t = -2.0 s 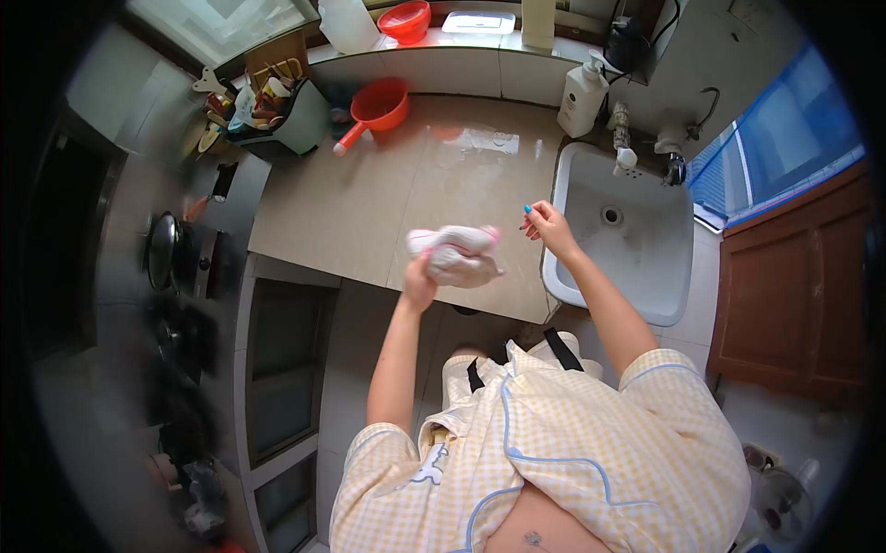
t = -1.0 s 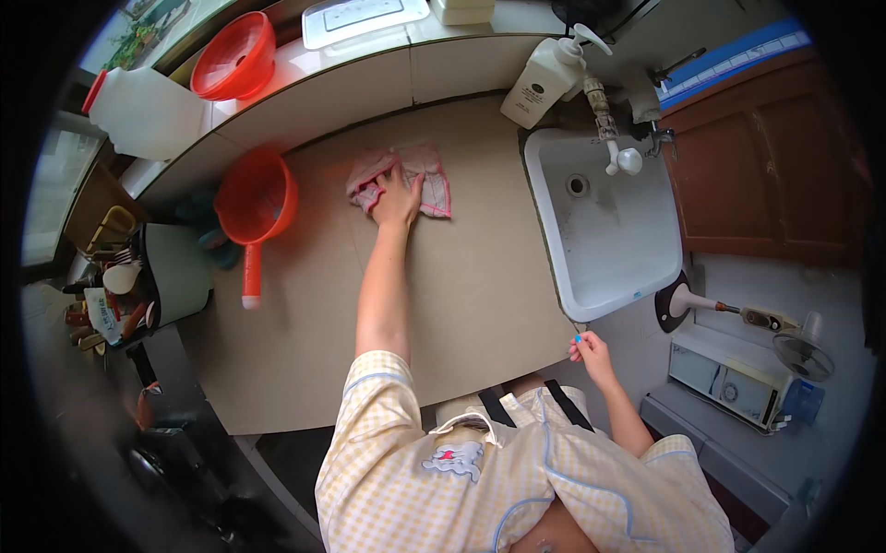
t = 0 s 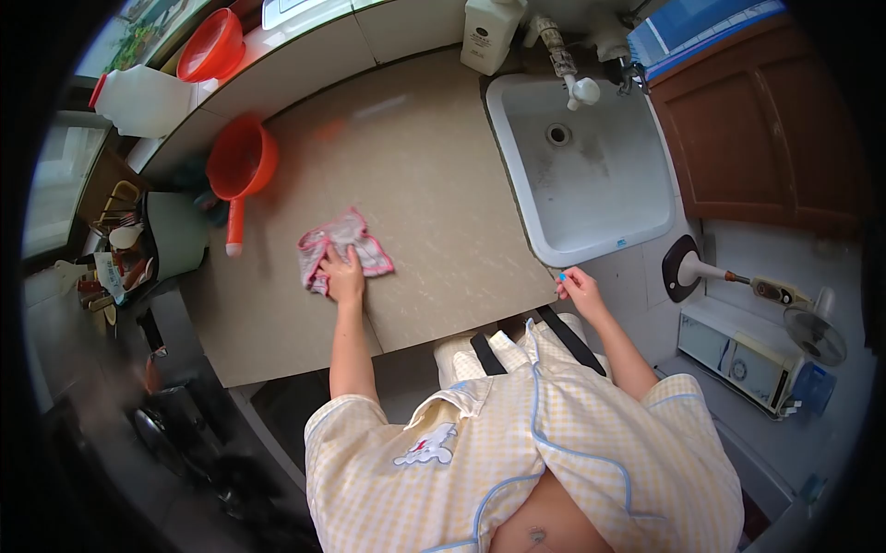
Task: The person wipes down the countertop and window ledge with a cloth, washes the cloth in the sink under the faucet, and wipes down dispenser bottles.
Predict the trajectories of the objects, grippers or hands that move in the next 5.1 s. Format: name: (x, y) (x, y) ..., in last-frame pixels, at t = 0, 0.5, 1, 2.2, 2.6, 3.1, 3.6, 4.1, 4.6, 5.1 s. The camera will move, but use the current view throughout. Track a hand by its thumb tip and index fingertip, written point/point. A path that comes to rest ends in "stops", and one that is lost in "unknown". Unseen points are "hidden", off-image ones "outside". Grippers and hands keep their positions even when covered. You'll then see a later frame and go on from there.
white cloth with pink trim: (343, 252) (485, 223) (458, 263) stops
white square pump bottle: outside outside outside (401, 70) (466, 101) (490, 82) (491, 100) stops
clear rectangular plastic container: (298, 8) (298, 8) (298, 8) (298, 8) (298, 8) (298, 8) (298, 8) outside (349, 206) (342, 215)
left hand: (354, 250)/(329, 244) (505, 243)/(498, 210) (397, 108)/(382, 108) (330, 76)/(365, 43) (480, 120)/(433, 98) (517, 111)/(469, 90) (448, 124)/(449, 124) (295, 17)/(304, 22) (328, 223)/(338, 227) (188, 68)/(197, 83)
right hand: (562, 278)/(558, 282) (595, 278)/(591, 280) (504, 194)/(522, 168) (518, 211)/(528, 177) (573, 228)/(572, 217) (603, 255)/(597, 246) (535, 226)/(553, 195) (498, 239)/(539, 198) stops

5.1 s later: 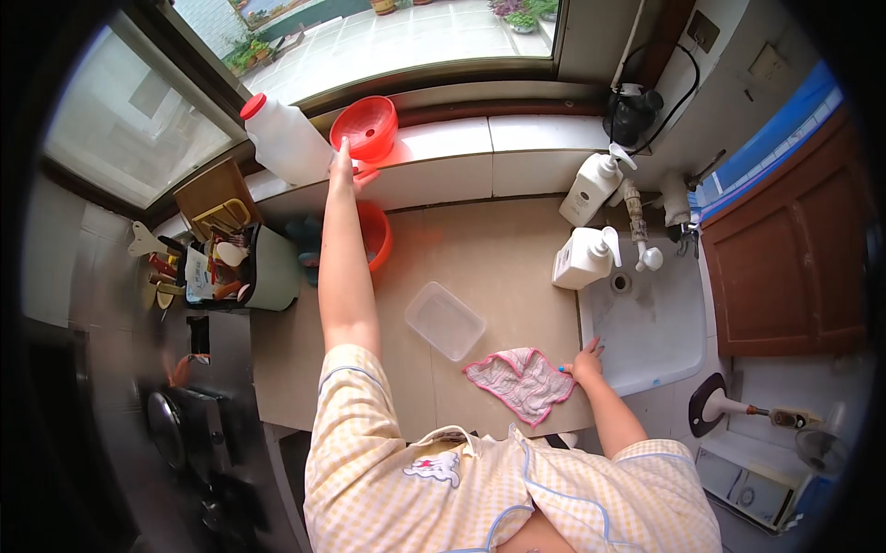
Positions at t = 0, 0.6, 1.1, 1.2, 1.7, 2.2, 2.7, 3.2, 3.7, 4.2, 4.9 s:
white cloth with pink trim: (523, 382) (523, 382) (523, 382) (523, 382) (522, 377) (523, 368) (541, 349) (515, 361) (490, 381) (236, 220) (339, 159)
red bowl-shaped funnel: (364, 130) (378, 330) (382, 367) stops
translucent white jug with red cap: (288, 141) (288, 141) (288, 141) (288, 141) (287, 134) (263, 352) (309, 388) (323, 386) stops
left hand: (344, 139)/(343, 154) (365, 346)/(365, 332) (359, 363)/(345, 365) (322, 320)/(290, 323) (295, 127)/(252, 128) (273, 363)/(231, 359) (322, 394)/(287, 396) (377, 408)/(405, 393) (472, 400)/(477, 380) (244, 225)/(234, 208) (367, 152)/(354, 149)
right hand: (559, 369)/(600, 338) (562, 368)/(601, 336) (564, 367)/(601, 335) (565, 370)/(591, 341) (511, 410)/(520, 373) (535, 369)/(538, 362) (566, 336)/(552, 336) (542, 351)/(517, 353) (514, 354)/(501, 359) (516, 317)/(532, 299) (513, 321)/(531, 299)

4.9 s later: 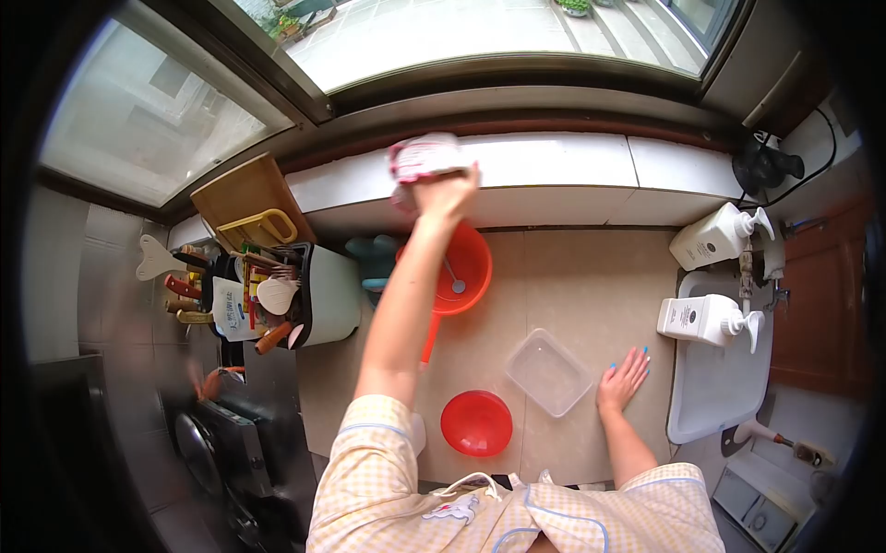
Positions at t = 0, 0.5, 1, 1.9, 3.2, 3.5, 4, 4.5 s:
white cloth with pink trim: (426, 163) (376, 170) (401, 167) (434, 165) (350, 184) (497, 166) (503, 168) (493, 178)
left hand: (476, 162)/(453, 154) (400, 167)/(390, 164) (443, 171)/(425, 161) (469, 185)/(469, 155) (387, 195)/(369, 177) (552, 197)/(533, 161) (550, 193)/(541, 164) (546, 198)/(534, 178)

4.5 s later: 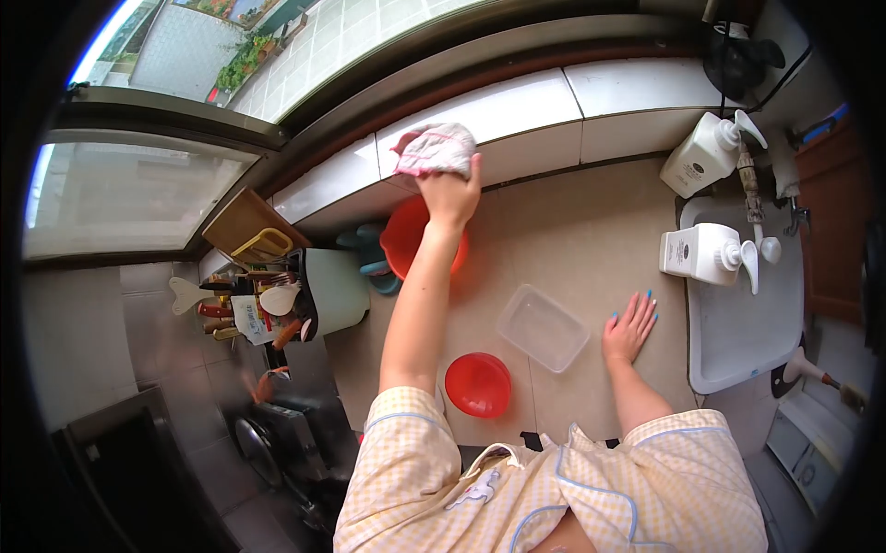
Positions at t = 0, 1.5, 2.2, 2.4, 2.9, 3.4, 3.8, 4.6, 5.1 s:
white cloth with pink trim: (436, 151) (423, 154) (464, 119) (379, 154) (330, 183) (610, 82) (658, 79) (653, 77) (643, 84)
left hand: (479, 158)/(464, 141) (445, 171)/(448, 152) (525, 132)/(518, 92) (421, 147)/(412, 120) (358, 175)/(351, 153) (642, 121)/(653, 87) (696, 109)/(705, 86) (689, 108)/(692, 74) (660, 122)/(667, 79)

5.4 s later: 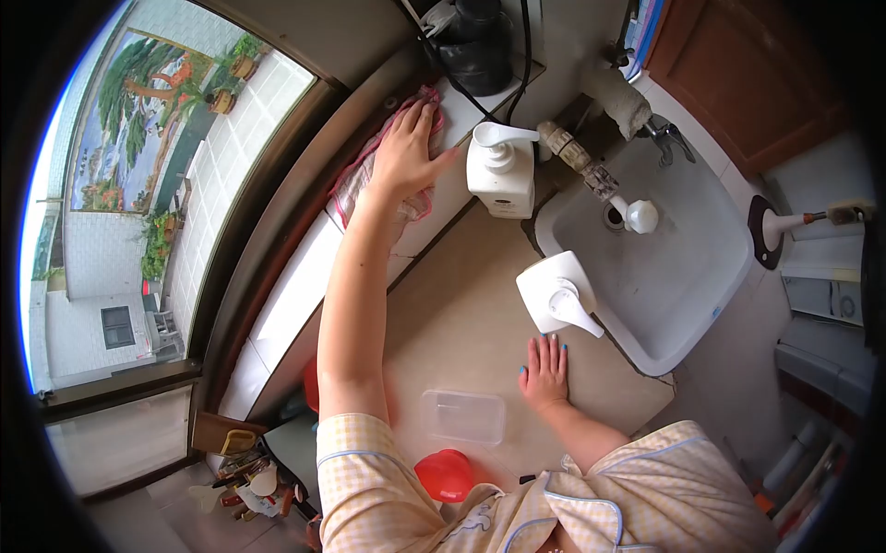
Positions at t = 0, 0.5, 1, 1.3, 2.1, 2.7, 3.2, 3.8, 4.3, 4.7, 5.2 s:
white cloth with pink trim: (388, 166) (391, 171) (394, 179) (390, 177) (398, 155) (339, 305) (433, 275) stops
black juicer attachment: (471, 46) (471, 46) (471, 46) (471, 46) (471, 46) (471, 46) (471, 46) (475, 45) (465, 51) (416, 71) (329, 151)
left hand: (453, 154)/(427, 106) (451, 146)/(427, 101) (452, 144)/(426, 100) (451, 148)/(428, 105) (456, 154)/(465, 115) (368, 290)/(386, 273) (451, 213)/(461, 205) (435, 36)/(451, 43) (423, 46)/(437, 53) (372, 86)/(382, 82) (293, 181)/(310, 169)

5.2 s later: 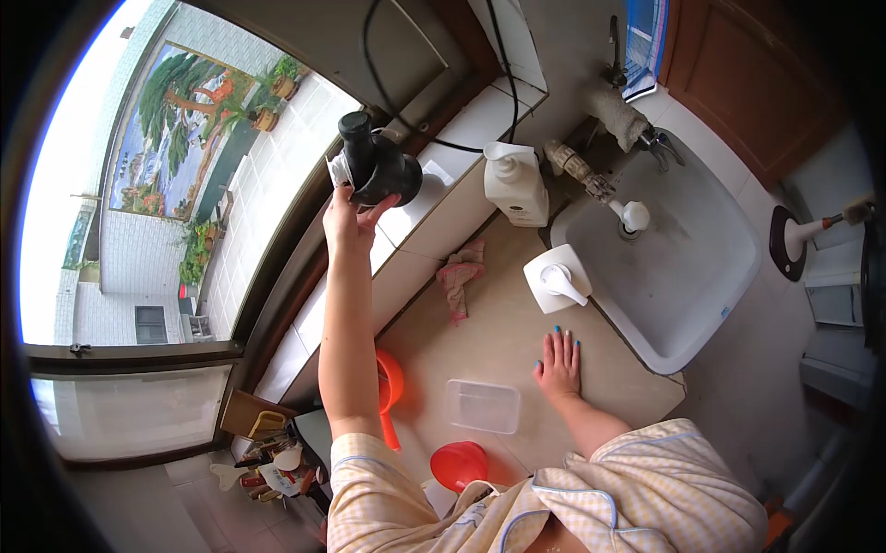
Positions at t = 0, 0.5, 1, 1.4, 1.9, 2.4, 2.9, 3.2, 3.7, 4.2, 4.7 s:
white cloth with pink trim: (461, 276) (461, 276) (461, 276) (461, 276) (461, 276) (461, 276) (461, 276) (465, 266) (365, 277) (414, 194) (485, 103)
black juicer attachment: (375, 163) (386, 303) (555, 416) (616, 378) (611, 367) stops
left hand: (346, 185)/(359, 177) (363, 331)/(371, 312) (530, 438)/(531, 411) (600, 398)/(596, 371) (598, 384)/(587, 360) (599, 386)/(582, 362) (471, 342)/(451, 329) (466, 284)/(447, 272) (325, 264)/(329, 263) (443, 205)/(440, 166) (487, 104)/(502, 83)
right hand: (541, 365)/(549, 336) (540, 364)/(549, 335) (590, 379)/(572, 383) (679, 376)/(653, 386) (701, 383)/(675, 390) (655, 412)/(657, 419) (529, 362)/(532, 343) (532, 329)/(541, 304) unknown

